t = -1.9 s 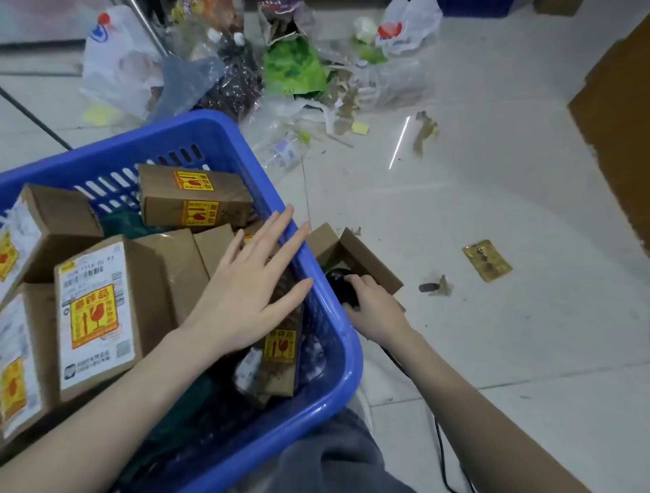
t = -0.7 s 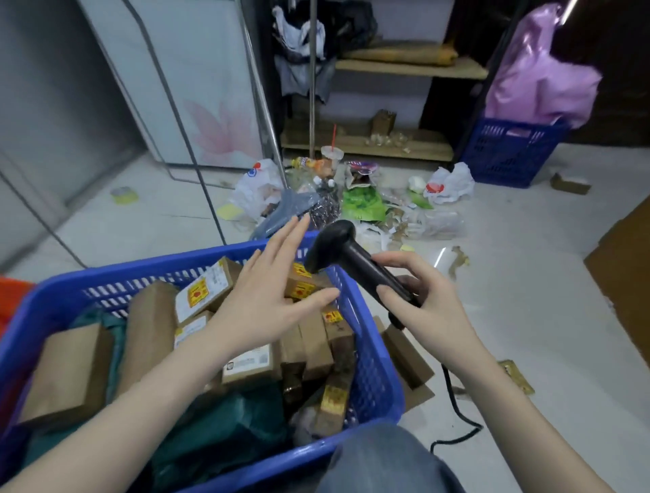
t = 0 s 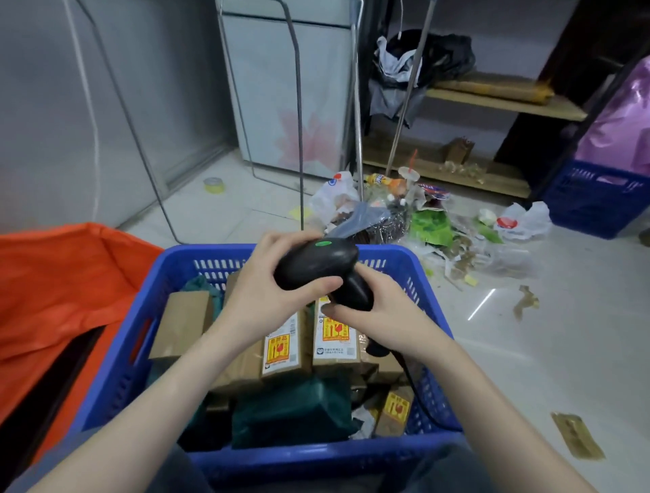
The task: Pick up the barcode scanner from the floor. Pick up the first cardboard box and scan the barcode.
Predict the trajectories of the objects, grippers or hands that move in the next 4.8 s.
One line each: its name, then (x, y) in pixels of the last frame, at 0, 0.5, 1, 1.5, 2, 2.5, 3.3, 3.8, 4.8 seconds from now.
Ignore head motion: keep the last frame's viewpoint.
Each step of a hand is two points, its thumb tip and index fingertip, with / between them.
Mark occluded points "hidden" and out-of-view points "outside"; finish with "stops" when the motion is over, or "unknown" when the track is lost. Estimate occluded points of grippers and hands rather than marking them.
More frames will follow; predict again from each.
black corded barcode scanner: (340, 278) (366, 289) (367, 304) (363, 277) (365, 265) (364, 265) (362, 273) (360, 274) (368, 267)
cardboard box with white label and fragile sticker: (338, 333) (338, 333) (336, 330) (318, 292) (306, 279) (298, 263) (288, 256) stops
left hand: (337, 281)/(329, 235) (296, 278)/(300, 277) (323, 295)/(326, 300) (315, 285)/(283, 264) (304, 278)/(286, 253) (297, 266)/(272, 240) stops
right hand: (323, 305)/(318, 278) (343, 288)/(348, 287) (345, 300)/(346, 303) (344, 277)/(343, 275) (343, 265)/(339, 263) (346, 258)/(340, 259) (346, 251)/(343, 271) (342, 253)/(340, 275) (346, 257)/(343, 264)

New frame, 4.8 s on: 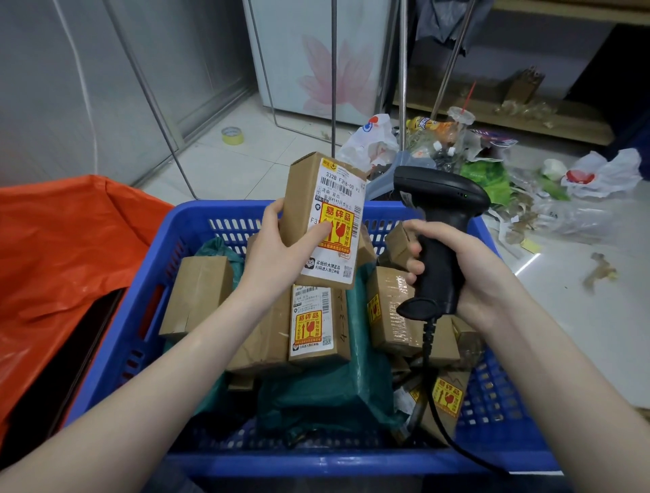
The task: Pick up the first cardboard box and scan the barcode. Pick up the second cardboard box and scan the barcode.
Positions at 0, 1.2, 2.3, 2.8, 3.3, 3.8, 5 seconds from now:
black corded barcode scanner: (440, 234) (437, 295) (410, 277) (360, 301) (375, 292) (405, 246) (403, 246)
cardboard box with white label and fragile sticker: (325, 221) (403, 309) (383, 323) (398, 321) stops
small cardboard box with fragile sticker, marked 4-3-204: (318, 321) (318, 321) (318, 321) (308, 328) (320, 312) (331, 251) (309, 236)
left hand: (329, 225)/(296, 197) (390, 301)/(382, 303) (345, 268)/(333, 266) (311, 294)/(307, 302) (314, 270)/(316, 283) (324, 237)/(310, 216) (327, 249)/(283, 216)
right hand: (406, 219)/(400, 228) (408, 288)/(405, 281) (382, 271)/(381, 263) (334, 293)/(337, 292) (346, 285)/(347, 284) (377, 241)/(372, 236) (376, 226)/(377, 244)

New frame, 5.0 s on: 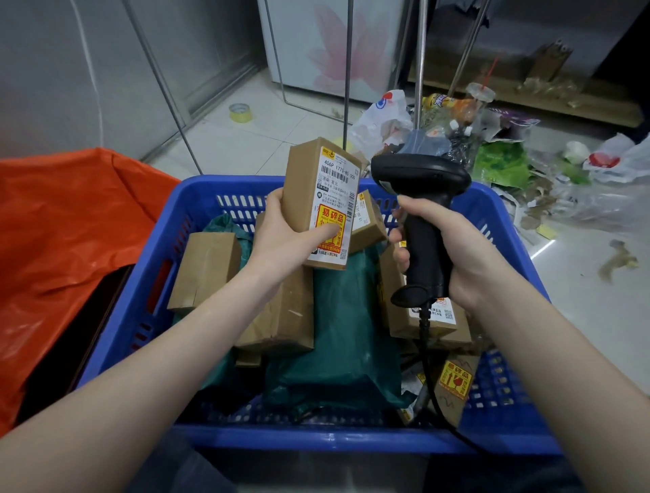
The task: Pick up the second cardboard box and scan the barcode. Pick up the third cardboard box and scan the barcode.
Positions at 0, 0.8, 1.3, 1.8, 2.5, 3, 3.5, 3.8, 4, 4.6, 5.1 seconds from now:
black corded barcode scanner: (422, 220) (423, 226) (423, 225) (431, 219) (403, 260) (390, 274) (395, 260) (413, 228) (416, 215) (388, 217) (407, 205)
small cardboard box with fragile sticker, marked 4-3-204: (323, 205) (322, 206) (322, 207) (324, 212) (348, 275) (335, 306) (328, 315) stops
cardboard box with fragile sticker, marked 4-4043: (366, 220) (366, 220) (366, 220) (366, 220) (366, 220) (366, 220) (366, 220) (343, 223) (341, 219) (337, 218) (346, 199)
left hand: (339, 224)/(293, 188) (337, 222)/(292, 189) (338, 225)/(292, 190) (340, 227)/(293, 197) (340, 262)/(332, 264) (338, 289)/(330, 284) (331, 252)/(322, 249) (315, 219)/(306, 209) (313, 216)/(305, 211) (326, 216)/(312, 221) (323, 193)/(305, 184)
right hand: (394, 198)/(394, 218) (387, 211)/(398, 222) (386, 212)/(397, 222) (396, 208)/(400, 216) (372, 246)/(371, 249) (356, 265)/(356, 266) (365, 249)/(366, 244) (384, 214)/(382, 216) (388, 200)/(387, 206) (364, 204)/(366, 208) (381, 190)/(383, 195)

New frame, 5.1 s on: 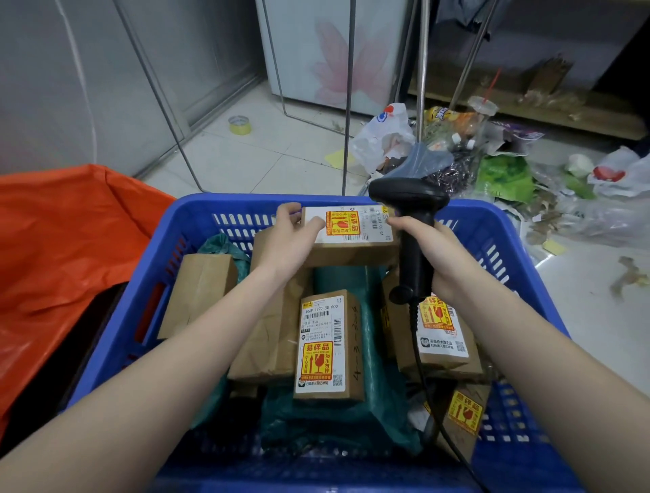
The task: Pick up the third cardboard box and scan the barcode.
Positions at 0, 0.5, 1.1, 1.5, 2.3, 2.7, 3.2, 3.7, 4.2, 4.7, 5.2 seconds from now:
black corded barcode scanner: (413, 232) (455, 233) (484, 207) (475, 211) (449, 214) (449, 218) (454, 234) (456, 234) (453, 236) stops
cardboard box with fragile sticker, marked 4-4043: (349, 234) (366, 224) (404, 242) (383, 255) (349, 218) (341, 204) (331, 202) stops
left hand: (324, 217)/(304, 207) (344, 213)/(297, 166) (366, 243)/(331, 220) (387, 263)/(362, 256) (361, 221)/(314, 206) (350, 211)/(307, 183) (344, 209)/(298, 176) (343, 212)/(296, 180) stops
right hand: (385, 216)/(387, 220) (417, 219)/(414, 217) (451, 197)/(457, 187) (440, 205)/(449, 195) (411, 214)/(405, 198) (413, 205)/(399, 205) (413, 216)/(411, 233) (415, 216)/(416, 233) (410, 218)/(416, 236) stops

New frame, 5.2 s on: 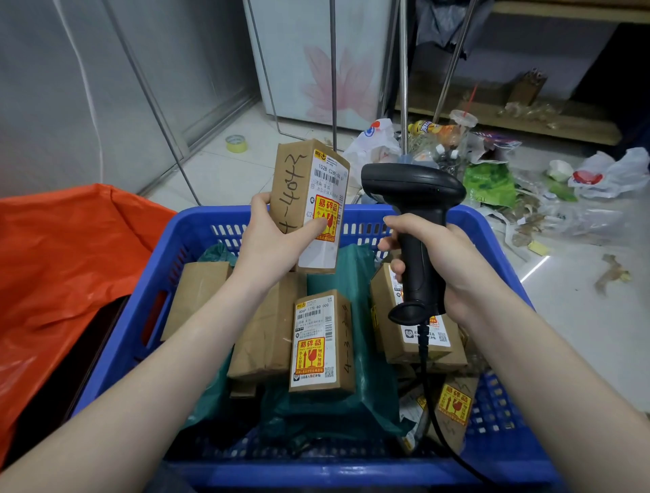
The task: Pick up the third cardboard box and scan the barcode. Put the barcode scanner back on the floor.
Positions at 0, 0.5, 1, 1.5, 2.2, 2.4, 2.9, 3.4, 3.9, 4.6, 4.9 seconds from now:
black corded barcode scanner: (418, 232) (418, 233) (429, 223) (430, 225) (439, 231) (434, 230) (410, 240) (410, 239) (414, 233) outside outside
cardboard box with fragile sticker, marked 4-4043: (311, 205) (312, 206) (335, 225) (351, 250) (362, 228) (354, 222) (336, 258) (338, 265) stops
left hand: (324, 213)/(282, 188) (325, 213)/(283, 189) (337, 222)/(315, 192) (341, 230)/(329, 226) (338, 239)/(311, 228) (322, 227)/(292, 224) (302, 252)/(288, 255) (310, 272)/(304, 272) (327, 242)/(313, 222) (474, 267)/(478, 227) (572, 310)/(574, 271)
right hand: (381, 219)/(386, 232) (380, 218)/(385, 233) (394, 217)/(396, 211) (392, 224)/(397, 218) (407, 226)/(418, 215) (399, 224)/(408, 215) (377, 233)/(379, 228) (376, 234)/(378, 228) (382, 224)/(390, 220) outside outside

